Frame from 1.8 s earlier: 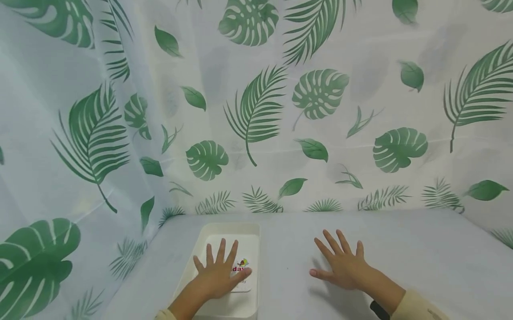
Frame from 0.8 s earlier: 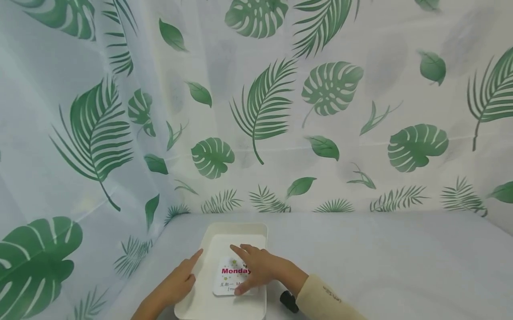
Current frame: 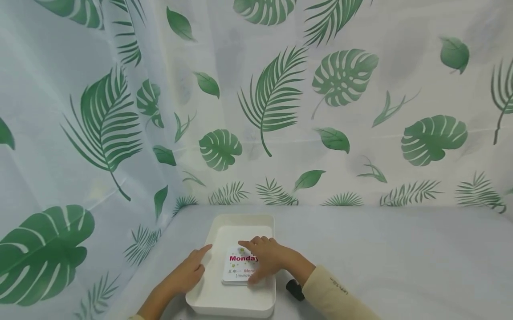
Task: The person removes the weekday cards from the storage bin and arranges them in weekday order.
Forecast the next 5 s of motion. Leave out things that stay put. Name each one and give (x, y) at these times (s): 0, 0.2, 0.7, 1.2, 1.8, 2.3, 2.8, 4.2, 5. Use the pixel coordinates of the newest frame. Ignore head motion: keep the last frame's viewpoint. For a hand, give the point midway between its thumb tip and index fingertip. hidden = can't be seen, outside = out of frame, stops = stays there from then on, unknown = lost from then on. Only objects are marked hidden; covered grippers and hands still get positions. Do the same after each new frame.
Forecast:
Monday card: (244, 263) (244, 261) (267, 234) (295, 237) (298, 242) stops
Tuesday card: hidden hidden (244, 265) (244, 265) (244, 265) (244, 265) (244, 265) (244, 264) (245, 250)
right hand: (252, 262) (253, 259) (277, 235) (304, 240) (307, 245) (309, 249) (308, 251) (256, 259) (259, 247)

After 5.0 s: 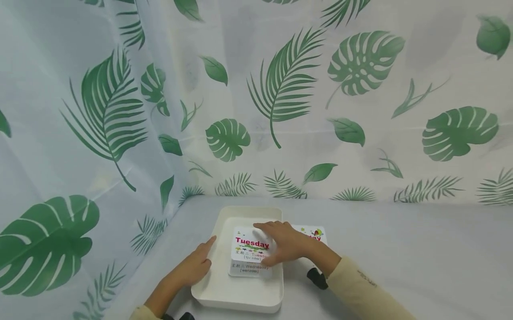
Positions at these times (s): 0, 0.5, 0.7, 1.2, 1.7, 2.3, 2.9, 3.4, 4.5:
Tuesday card: (252, 244) (287, 244) (302, 241) (337, 237) (352, 241) stops
right hand: (267, 242) (302, 248) (318, 249) (352, 247) (365, 252) stops

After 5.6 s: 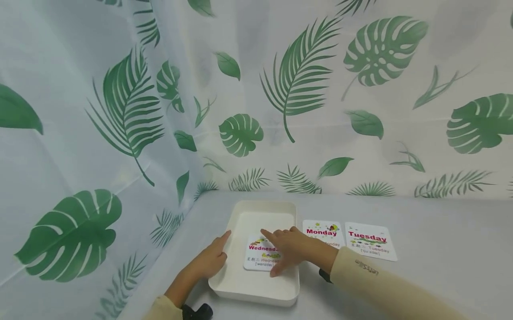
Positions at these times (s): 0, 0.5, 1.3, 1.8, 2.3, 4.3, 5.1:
Wednesday card: (265, 252) (265, 252) (304, 227) (372, 224) (426, 238) (427, 248) (428, 250)
right hand: (275, 251) (275, 249) (316, 222) (384, 226) (438, 242) (428, 243) (280, 231)

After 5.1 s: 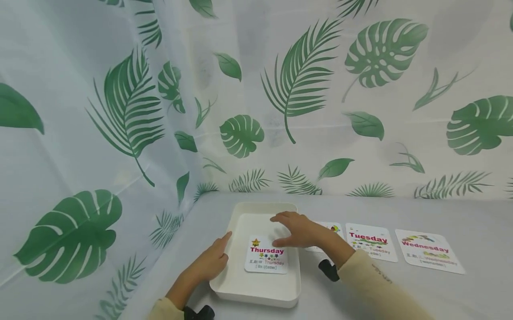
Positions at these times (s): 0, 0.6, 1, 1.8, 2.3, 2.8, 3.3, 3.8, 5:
Thursday card: (266, 254) (266, 254) (266, 253) (269, 245) (282, 239) (312, 256) (330, 273) (328, 280) (330, 283)
right hand: (281, 232) (276, 252) (276, 252) (279, 247) (294, 240) (328, 259) (343, 276) (342, 287) (324, 253)

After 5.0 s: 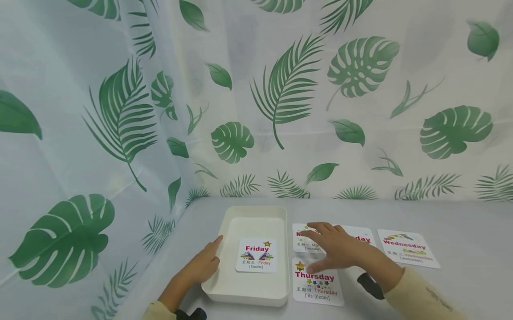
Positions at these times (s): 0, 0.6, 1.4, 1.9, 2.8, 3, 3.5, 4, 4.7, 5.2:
Friday card: (256, 254) (256, 254) (255, 249) (291, 252) (372, 285) stops
right hand: (311, 252) (265, 249) (266, 250) (305, 253) (383, 293) (383, 294) (383, 293) (304, 231) (266, 252) (264, 252)

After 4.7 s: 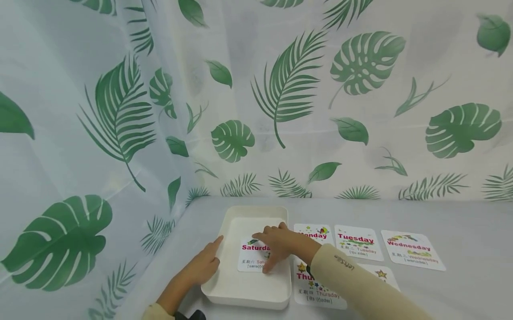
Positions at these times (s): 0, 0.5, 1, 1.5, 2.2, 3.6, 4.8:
Saturday card: (258, 253) (258, 251) (264, 243) (362, 244) (437, 292) stops
right hand: (266, 253) (265, 253) (271, 245) (373, 246) (449, 297) (376, 263) (265, 256)

